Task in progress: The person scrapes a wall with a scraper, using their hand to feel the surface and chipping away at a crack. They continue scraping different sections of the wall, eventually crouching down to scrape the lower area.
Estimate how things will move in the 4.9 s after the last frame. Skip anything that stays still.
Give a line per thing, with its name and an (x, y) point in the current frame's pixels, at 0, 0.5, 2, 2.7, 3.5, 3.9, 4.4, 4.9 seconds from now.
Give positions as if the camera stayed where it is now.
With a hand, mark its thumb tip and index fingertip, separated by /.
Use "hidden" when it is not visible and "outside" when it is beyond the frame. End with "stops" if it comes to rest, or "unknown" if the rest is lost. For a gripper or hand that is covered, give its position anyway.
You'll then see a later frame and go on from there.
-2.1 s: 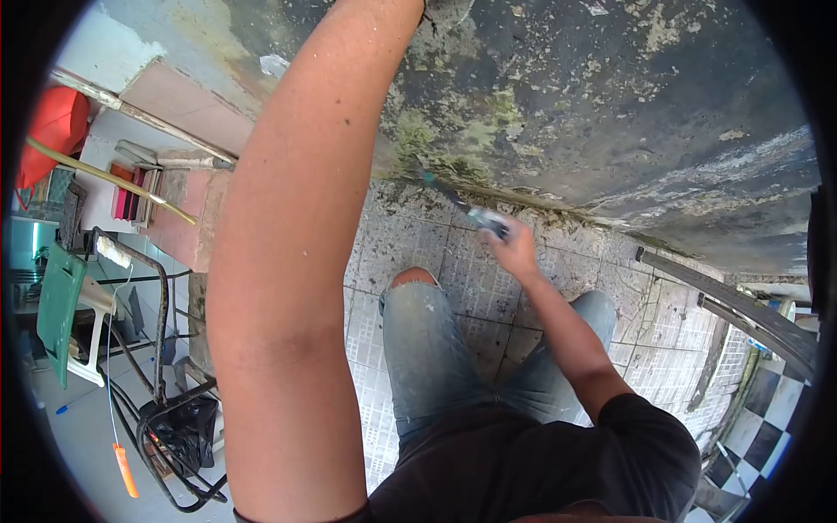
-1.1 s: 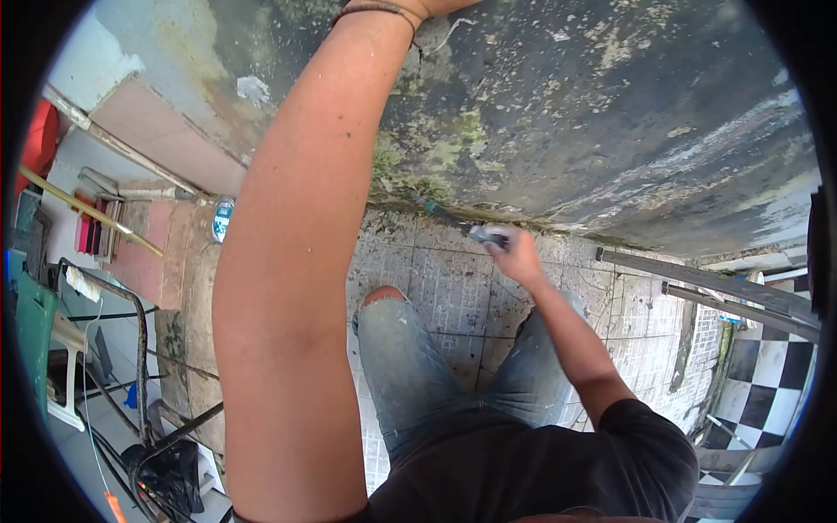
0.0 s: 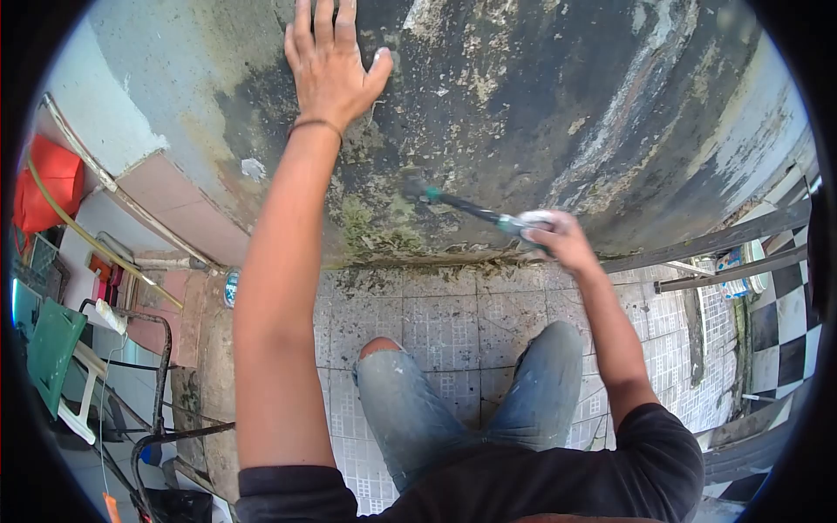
long-handled scraper with green collar: (481, 213) (543, 211) (522, 52) (479, 107) (473, 9) (483, 18) (474, 41) (417, 54)
left hand: (383, 52)/outside (540, 205)/(547, 208) (543, 59)/(528, 79) (489, 103)/(494, 127) (484, 2)/(484, 36) (495, 19)/(491, 49) (488, 30)/(492, 60) (421, 54)/(442, 81)
right hand: (526, 234)/(521, 221) (591, 249)/(585, 238) (523, 138)/(497, 145) (498, 186)/(487, 186) (494, 101)/(471, 133) (499, 108)/(470, 143) (505, 125)/(490, 148) (463, 139)/(460, 150)

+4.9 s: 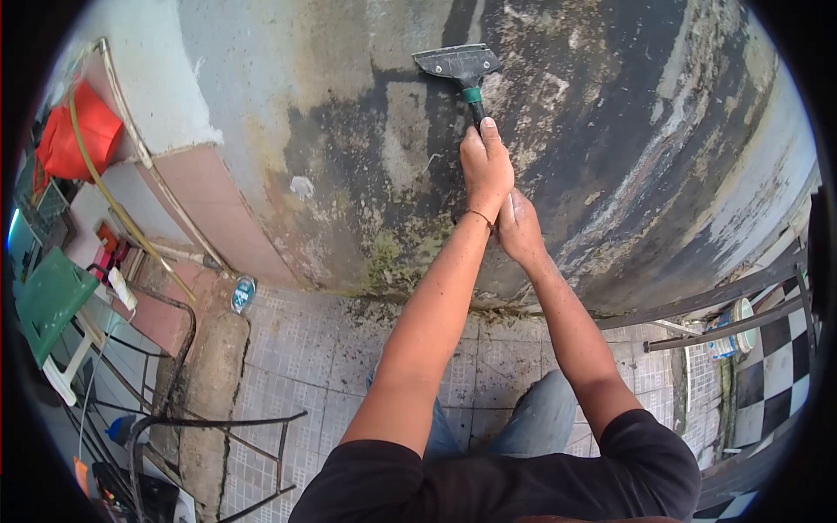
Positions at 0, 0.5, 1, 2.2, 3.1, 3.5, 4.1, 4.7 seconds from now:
long-handled scraper with green collar: (480, 123) (452, 186) (436, 144) (441, 223) (381, 194) (326, 209) (304, 224) (380, 254)
left hand: (487, 126)/(497, 150) (456, 181)/(467, 203) (440, 138)/(452, 165) (433, 215)/(455, 229) (369, 186)/(394, 200) (316, 205)/(338, 207) (297, 218)/(314, 225) (375, 250)/(391, 251)
right hand: (504, 201)/(498, 209) (475, 249)/(475, 248) (458, 216)/(453, 226) (477, 267)/(491, 266) (430, 237)/(448, 234) (362, 230)/(385, 224) (327, 254)/(341, 247) (414, 279)/(417, 262)

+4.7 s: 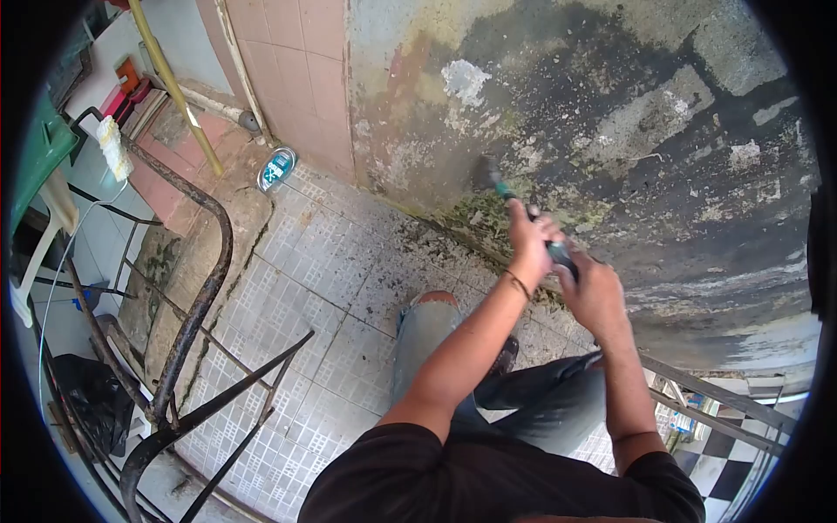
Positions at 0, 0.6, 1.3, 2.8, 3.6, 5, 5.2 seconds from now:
long-handled scraper with green collar: (523, 212) (474, 218) (397, 202) (412, 150) (451, 117) (571, 227) (542, 215)
left hand: (508, 199)/(534, 213) (460, 207)/(481, 217) (388, 195)/(400, 200) (386, 132)/(409, 151) (430, 99)/(459, 119) (559, 201)/(578, 224) (519, 197)/(545, 210)
right hand: (563, 268)/(569, 248) (505, 277)/(511, 244) (426, 234)/(427, 227) (439, 209)/(449, 181) (500, 187)/(507, 178) (597, 284)/(606, 274) (582, 268)/(594, 246)

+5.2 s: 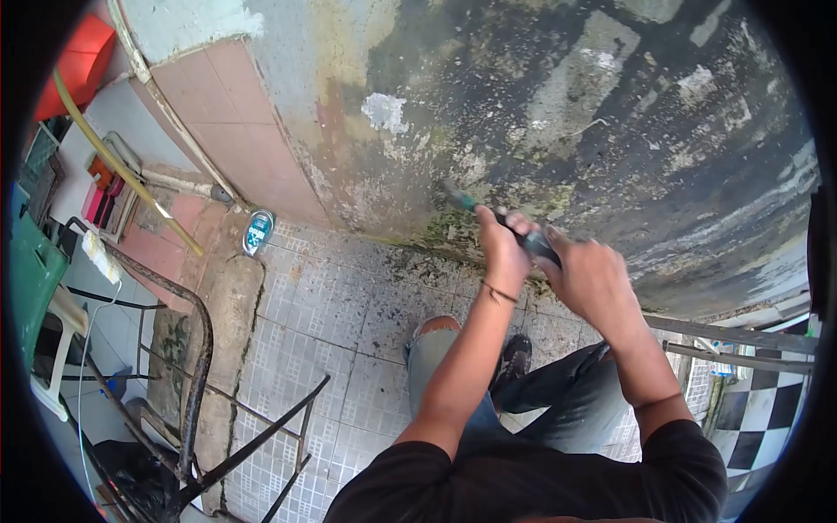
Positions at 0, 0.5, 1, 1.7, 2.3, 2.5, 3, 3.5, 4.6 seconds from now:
long-handled scraper with green collar: (498, 220) (503, 222) (412, 233) (482, 264) (522, 272) (518, 275) (553, 272) (545, 278) (570, 275)
left hand: (475, 206)/(503, 212) (479, 210)/(505, 213) (389, 217)/(410, 219) (470, 249)/(484, 258) (523, 264)/(530, 274) (520, 259)/(528, 263) (560, 266)/(564, 274) (551, 266)/(553, 274) (576, 273)/(575, 282)
right hand: (548, 263)/(558, 237) (553, 248)/(562, 233) (438, 253)/(450, 247) (508, 295)/(514, 282) (547, 303)/(556, 299) (539, 293)/(545, 286) (579, 294)/(582, 280) (567, 289)/(567, 290) (596, 305)/(599, 300)

